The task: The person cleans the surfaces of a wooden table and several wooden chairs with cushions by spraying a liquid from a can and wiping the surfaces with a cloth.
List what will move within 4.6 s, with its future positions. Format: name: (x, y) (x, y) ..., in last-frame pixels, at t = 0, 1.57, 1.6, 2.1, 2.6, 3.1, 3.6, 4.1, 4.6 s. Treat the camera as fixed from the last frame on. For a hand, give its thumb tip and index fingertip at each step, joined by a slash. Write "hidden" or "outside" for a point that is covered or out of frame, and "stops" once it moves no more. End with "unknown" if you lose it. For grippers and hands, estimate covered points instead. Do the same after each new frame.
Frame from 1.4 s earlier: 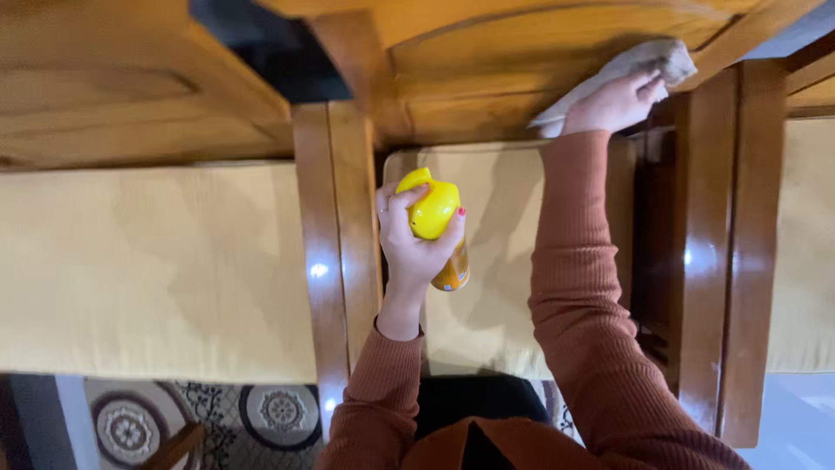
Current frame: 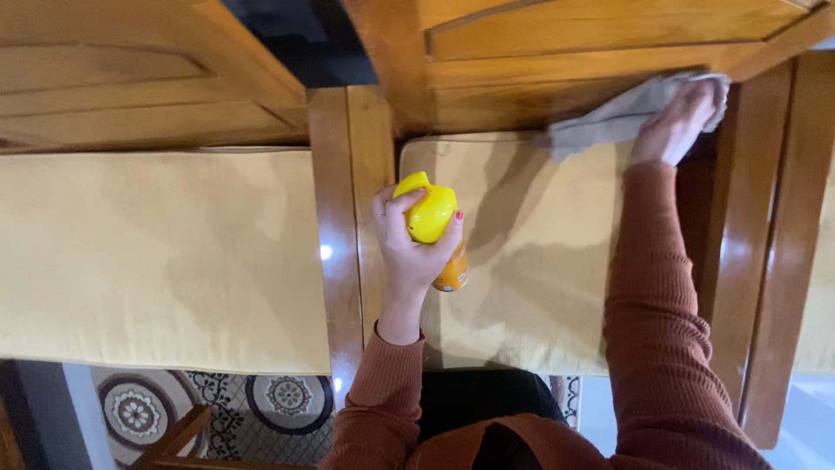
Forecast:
orange spray can with yellow cap: (438, 238) (367, 226) (370, 224) (482, 191) (527, 192) (533, 193) (538, 188) (455, 213) (407, 231)
light grey cleaning cloth: (639, 110) outside outside outside outside (661, 23) (690, 97) (556, 107) (463, 108)
left hand: (456, 214)/(420, 194) (388, 195)/(330, 174) (390, 195)/(333, 174) (502, 164)/(459, 135) (549, 167)/(516, 137) (557, 169)/(526, 138) (559, 170)/(529, 138) (470, 191)/(437, 173) (425, 208)/(387, 193)
right hand: (671, 99)/(682, 81) outside outside outside outside outside (721, 74)/(741, 68) (537, 106)/(540, 104) (457, 114)/(462, 100)

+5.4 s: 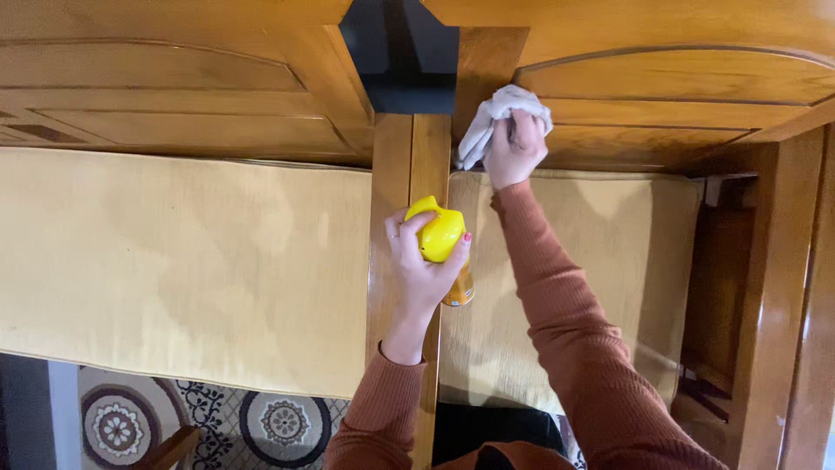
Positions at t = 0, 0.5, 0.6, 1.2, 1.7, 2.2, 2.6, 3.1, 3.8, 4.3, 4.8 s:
orange spray can with yellow cap: (446, 255) (435, 244) (438, 243) (514, 235) (531, 232) (488, 241) (485, 253) (564, 257) (550, 281) (402, 343) (332, 379)
light grey cleaning cloth: (502, 117) (482, 127) (479, 137) (567, 185) (614, 185) (546, 184) (529, 177) (749, 131) (662, 112) (445, 244) (455, 131)
left hand: (466, 236)/(431, 214) (451, 229)/(411, 207) (452, 227)/(414, 206) (527, 222)/(500, 197) (543, 223)/(518, 197) (503, 230)/(473, 208) (500, 242)/(470, 220) (578, 246)/(556, 219) (569, 267)/(542, 243) (423, 326)/(382, 313) (352, 356)/(310, 349)
right hand: (501, 113)/(506, 99) (456, 136)/(449, 120) (464, 155)/(457, 142) (578, 195)/(580, 183) (601, 194)/(609, 190) (496, 190)/(503, 182) (501, 185)/(496, 179) (754, 104)/(758, 96) (648, 128)/(658, 115) (432, 280)/(419, 260) (425, 147)/(448, 145)

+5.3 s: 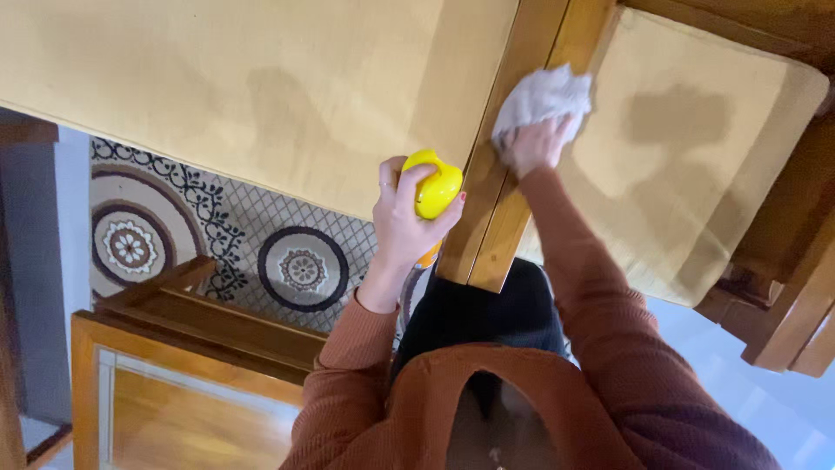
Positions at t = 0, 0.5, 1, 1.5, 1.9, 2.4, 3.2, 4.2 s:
orange spray can with yellow cap: (432, 206) (428, 264) (434, 288) (427, 249) (395, 238) (366, 236) (414, 176) (440, 53)
light grey cleaning cloth: (544, 104) (503, 201) (569, 232) (530, 278) (504, 223) (512, 207) (530, 173) outside
left hand: (460, 199)/(430, 173) (459, 253)/(436, 229) (469, 272)/(454, 250) (460, 250)/(451, 226) (428, 235)/(418, 209) (396, 234)/(385, 210) (448, 175)/(435, 146) (473, 41)/(454, 9)
right hand: (507, 134)/(525, 101) (469, 229)/(475, 199) (600, 244)/(598, 235) (549, 301)/(550, 288) (465, 226)/(483, 214) (466, 214)/(487, 197) (475, 166)/(500, 145) outside

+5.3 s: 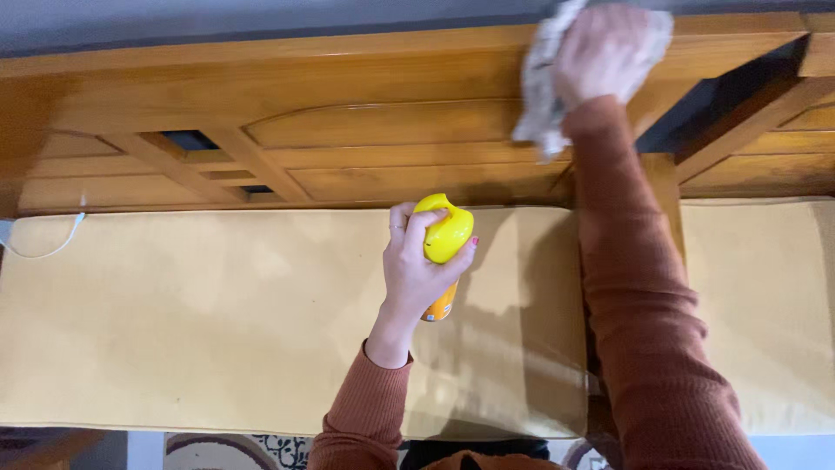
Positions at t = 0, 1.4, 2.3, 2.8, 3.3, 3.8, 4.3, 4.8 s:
orange spray can with yellow cap: (444, 255) (571, 255) (408, 205) (297, 212) (260, 260) (172, 239) (35, 231) (39, 249)
light grey cleaning cloth: (581, 63) (695, 90) (533, 73) (341, 65) (481, 52) (277, 70) (156, 100) (290, 77)
left hand: (473, 240)/(442, 216) (602, 244)/(573, 213) (438, 184)/(401, 162) (320, 183)/(275, 166) (279, 226)/(234, 218) (189, 211)/(146, 200) (55, 198)/(0, 185) (57, 216)/(7, 206)
right hand: (584, 29)/(586, 27) (738, 65)/(725, 46) (523, 65)/(506, 30) (350, 68)/(325, 43) (468, 56)/(448, 20) (259, 64)/(233, 42) (163, 81)/(121, 62) (287, 62)/(257, 45)

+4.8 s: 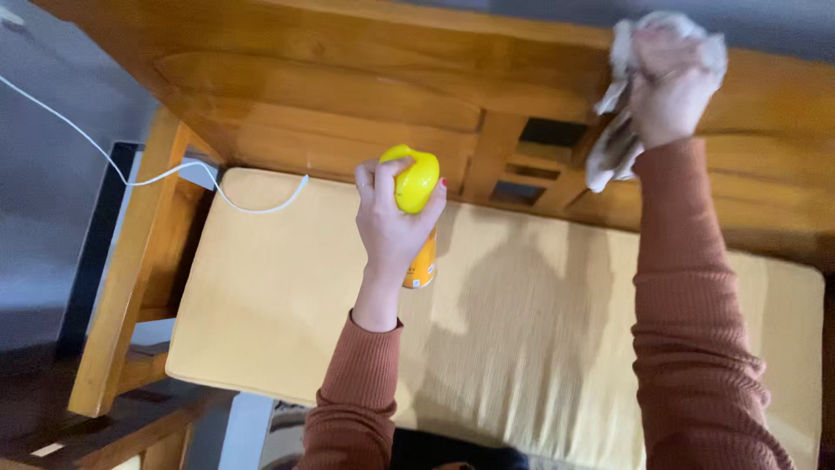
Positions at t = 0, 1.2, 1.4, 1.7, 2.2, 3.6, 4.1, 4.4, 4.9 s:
orange spray can with yellow cap: (416, 211) (107, 135) (101, 139) (103, 156) (187, 177) (288, 207) (246, 195) (216, 201) (205, 214)
light grey cleaning cloth: (652, 81) (148, 21) (161, 25) (168, 38) (280, 97) (500, 149) (406, 134) (306, 134) (263, 143)
left hand: (441, 181)/(406, 162) (127, 107)/(77, 96) (118, 111)/(67, 102) (120, 127)/(70, 118) (203, 150)/(157, 137) (311, 188)/(277, 171) (267, 175)/(236, 161) (235, 180)/(203, 169) (223, 193)/(190, 184)
right hand: (652, 65)/(635, 44) (98, 2)/outside (89, 11)/(81, 6) (121, 45)/(85, 10) (285, 105)/(279, 93) (514, 141)/(523, 136) (387, 145)/(391, 132) (306, 135)/(306, 131) (278, 158)/(269, 135)

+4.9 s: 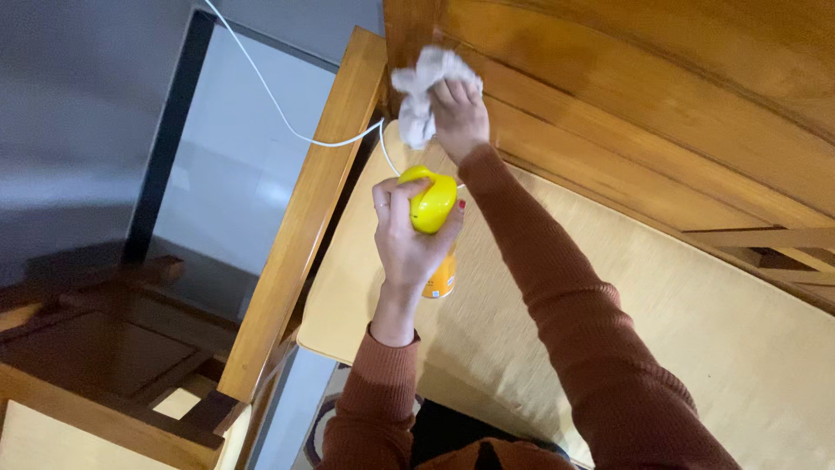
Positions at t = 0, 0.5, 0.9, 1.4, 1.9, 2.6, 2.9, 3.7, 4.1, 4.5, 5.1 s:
orange spray can with yellow cap: (434, 228) (448, 250) (508, 280) (599, 317) (582, 306) (505, 259) (471, 246) (440, 263) (505, 299) (631, 353) (767, 413)
light grey cleaning cloth: (431, 89) (458, 115) (563, 174) (662, 220) (626, 233) (645, 238) (596, 217) (512, 168) (554, 193) (705, 274) (759, 331)
left hand: (459, 205)/(425, 185) (472, 225)/(436, 205) (537, 257)/(509, 235) (633, 303)/(613, 276) (612, 294)/(591, 267) (534, 247)/(509, 222) (499, 233)/(471, 210) (465, 249)/(437, 229) (533, 285)/(508, 263) (664, 345)/(646, 316) (804, 403)/(793, 374)
right hand: (442, 113)/(440, 80) (469, 137)/(470, 121) (581, 174)/(587, 154) (679, 220)/(684, 204) (621, 237)/(619, 232) (609, 227)/(615, 226) (530, 208)/(532, 203) (466, 159)/(459, 147) (576, 208)/(581, 199) (756, 289)/(724, 254) (830, 335)/(781, 305)

